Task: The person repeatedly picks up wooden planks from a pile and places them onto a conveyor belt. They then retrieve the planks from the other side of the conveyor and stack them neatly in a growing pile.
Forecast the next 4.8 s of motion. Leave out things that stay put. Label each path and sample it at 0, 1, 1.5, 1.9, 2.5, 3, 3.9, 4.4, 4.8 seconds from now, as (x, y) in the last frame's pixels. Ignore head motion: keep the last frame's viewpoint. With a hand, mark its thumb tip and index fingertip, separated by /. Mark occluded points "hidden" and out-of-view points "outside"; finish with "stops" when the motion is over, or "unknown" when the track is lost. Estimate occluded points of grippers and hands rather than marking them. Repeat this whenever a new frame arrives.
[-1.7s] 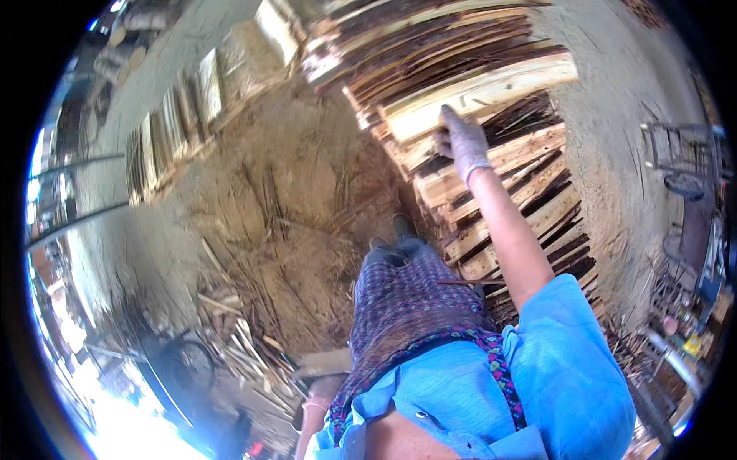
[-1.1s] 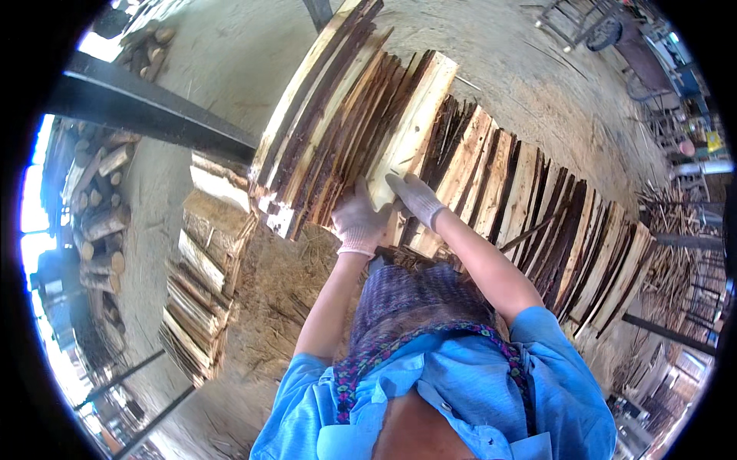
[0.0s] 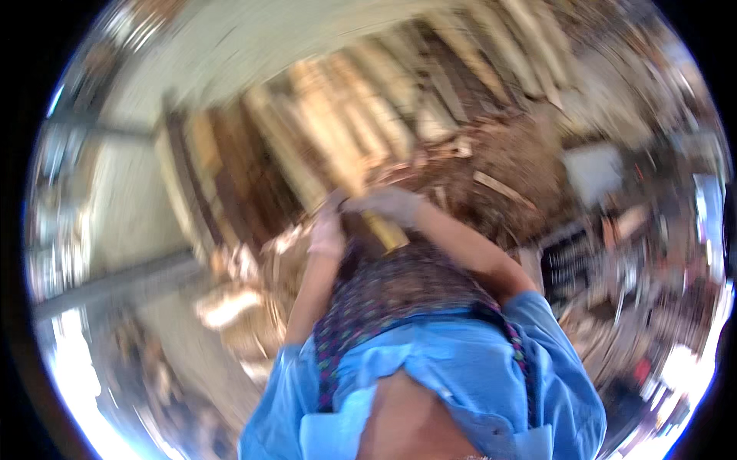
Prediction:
bundle of wide pale bark-edged planks: (328, 178) (415, 149) (443, 161) (443, 163) (486, 186) (561, 181) (541, 345) (554, 335) (586, 309)
left hand: (338, 194)/(346, 190) (392, 176)/(409, 174) (415, 186)/(421, 158) (440, 219)/(429, 162) (463, 207)/(463, 164) (549, 194)/(551, 155) (619, 194)/(616, 184) (608, 220)/(623, 213) (610, 208)/(627, 209)
right hand: (351, 207)/(353, 209) (409, 252)/(430, 215) (444, 235)/(455, 223) (432, 211)/(440, 204) (449, 221)/(471, 207) (551, 193)/(569, 194) (542, 358)/(535, 346) (555, 345)/(546, 334) (594, 319)/(586, 310)

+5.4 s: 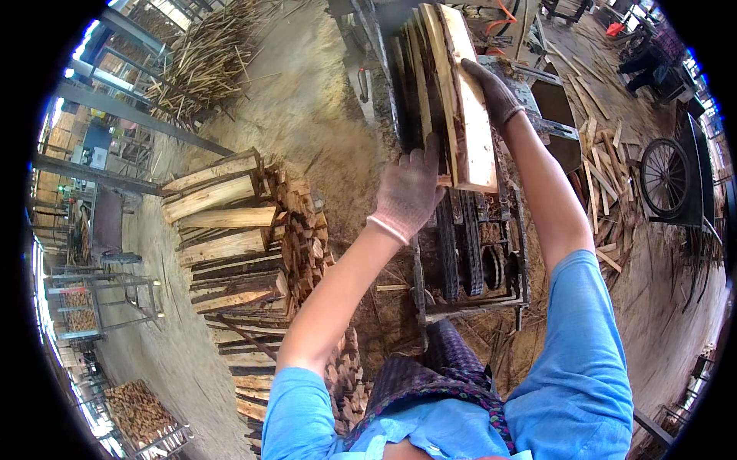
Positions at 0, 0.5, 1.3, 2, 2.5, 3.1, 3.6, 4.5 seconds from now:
bundle of wide pale bark-edged planks: (466, 98) (473, 113) (429, 116) (424, 127) (411, 98) (408, 100) (408, 107) (425, 127)
small stack of bark-edged planks: (426, 98) (431, 113) hidden hidden hidden hidden hidden hidden
left hand: (440, 188)/(430, 138) (441, 180)/(443, 165) (409, 316)/(403, 295) (391, 345)/(385, 332) (395, 354)/(390, 342) (385, 350)/(378, 337) (383, 350)/(378, 337) (385, 357)/(378, 344)
right hand: (465, 60)/(453, 69) (478, 85)/(469, 92) (410, 60)/(419, 49) (404, 58)/(404, 62) (399, 69)/(414, 62) (392, 75)/(419, 71) (392, 70)/(419, 62) (398, 66)/(395, 72)

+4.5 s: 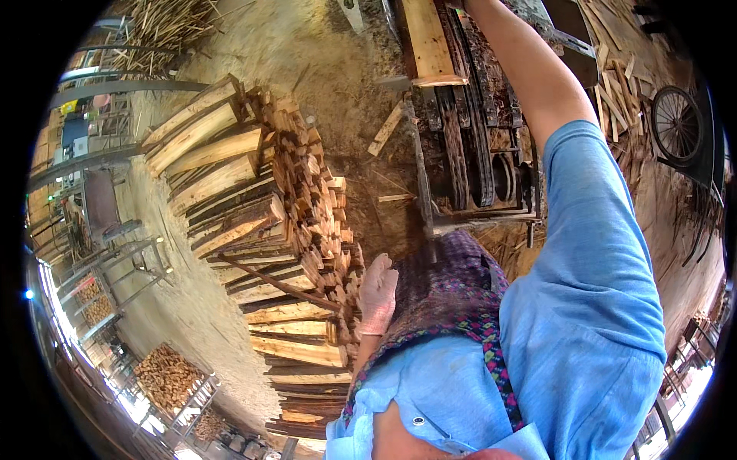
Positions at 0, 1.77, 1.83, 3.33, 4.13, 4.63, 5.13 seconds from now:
bundle of wide pale bark-edged planks: (426, 29) outside (421, 15) (421, 17) (418, 0) (454, 17) outside
left hand: (392, 273)/(384, 258) (387, 273)/(382, 258) (387, 265)/(381, 249) (389, 272)/(380, 257) (392, 267)/(383, 252) (407, 261)/(398, 251) (371, 296)/(369, 288)

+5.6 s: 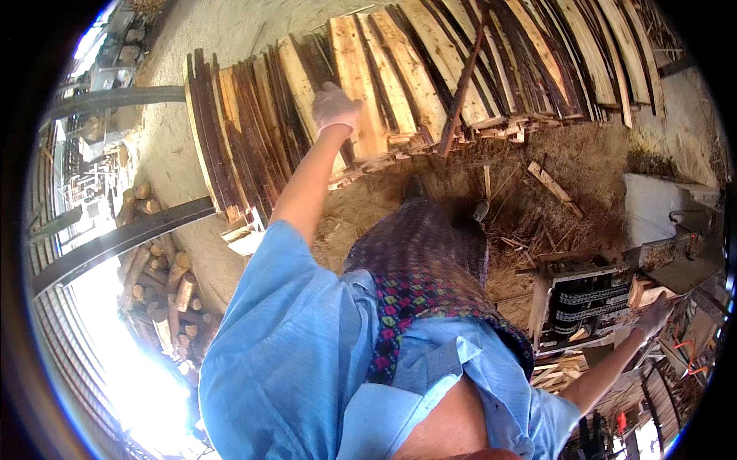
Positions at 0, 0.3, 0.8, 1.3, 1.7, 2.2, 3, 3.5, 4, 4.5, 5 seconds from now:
thick bunch of planks with dark bark: (357, 86) (364, 84) (356, 97) (468, 37) (511, 168) (563, 200) (601, 319) (625, 327) (661, 271) (653, 276) (649, 295)
left hand: (357, 101)/(324, 88) (368, 90)/(343, 80) (382, 78)/(370, 83) (416, 103)/(393, 83) (452, 99)/(460, 87) (562, 180)/(597, 164) (576, 340)/(600, 307) (549, 235)/(549, 213) (433, 170)/(432, 171) (490, 195)/(482, 187) (434, 186)/(421, 174)
right hand: (669, 293)/(676, 295) (600, 285)/(614, 283) (501, 220)/(521, 213) (554, 168)/(539, 149) (643, 243)/(603, 193) (563, 243)/(534, 191) (567, 342)/(580, 305) (640, 326)/(623, 319) (671, 265)/(665, 273) (662, 265)/(664, 274) (670, 274)/(678, 283)

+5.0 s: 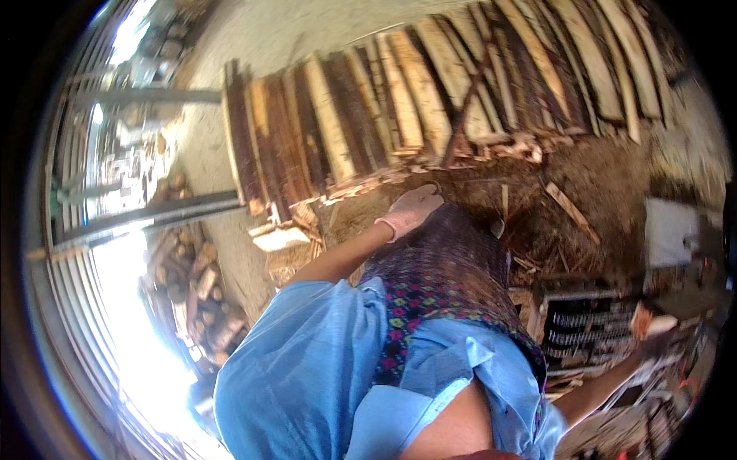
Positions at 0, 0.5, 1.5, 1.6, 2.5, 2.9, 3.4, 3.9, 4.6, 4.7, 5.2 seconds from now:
bunch of long narrow bark-edged planks: (238, 132) (238, 132) (232, 143) (235, 137) (383, 58) (512, 102) (564, 177) (646, 252) (659, 342) (667, 330) (668, 315)
left hand: (441, 201)/(433, 189) (254, 142)/(219, 144) (245, 153)/(226, 149) (249, 154)/(229, 147) (364, 151)/(375, 110) (437, 164)/(444, 104) (483, 233)/(501, 154) (525, 286)/(565, 222) (419, 182)/(426, 163) (408, 185)/(412, 167) (391, 197)/(392, 179)
right hand: (679, 303)/(687, 313) (540, 168)/(570, 154) (506, 178)/(526, 167) (504, 179)/(523, 169) (379, 87)/(396, 85) (509, 122)/(522, 124) (566, 168)/(570, 159) (640, 244)/(639, 228) (674, 332)/(666, 322) (685, 321)/(674, 317) (689, 299)/(675, 309)

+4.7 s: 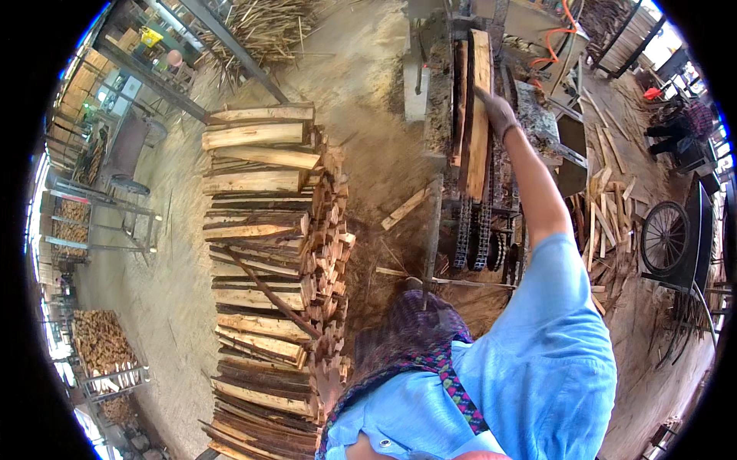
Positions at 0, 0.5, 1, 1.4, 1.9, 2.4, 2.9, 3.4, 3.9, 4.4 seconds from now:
bunch of long narrow bark-edged planks: (479, 115) (473, 110) (462, 108) (463, 114) (467, 119) (463, 149) (463, 149) (463, 149) hidden hidden
left hand: (333, 365)/(323, 356) (339, 381)/(329, 374) (334, 374)/(323, 366) (334, 379)/(324, 372) (341, 380)/(329, 374) (323, 396)/(310, 399) (289, 435)/(265, 451) (278, 445)/(264, 457) (279, 455)/outside (277, 452)/(264, 458)
right hand: (475, 86)/(480, 98) (463, 80)/(480, 94) (456, 75)/(486, 79) (449, 80)/(474, 77) (463, 89)/(469, 84) (495, 79)/(487, 64) (358, 257)/(360, 229) (331, 328)/(323, 307) (325, 368)/(317, 349) (295, 444)/(292, 430)

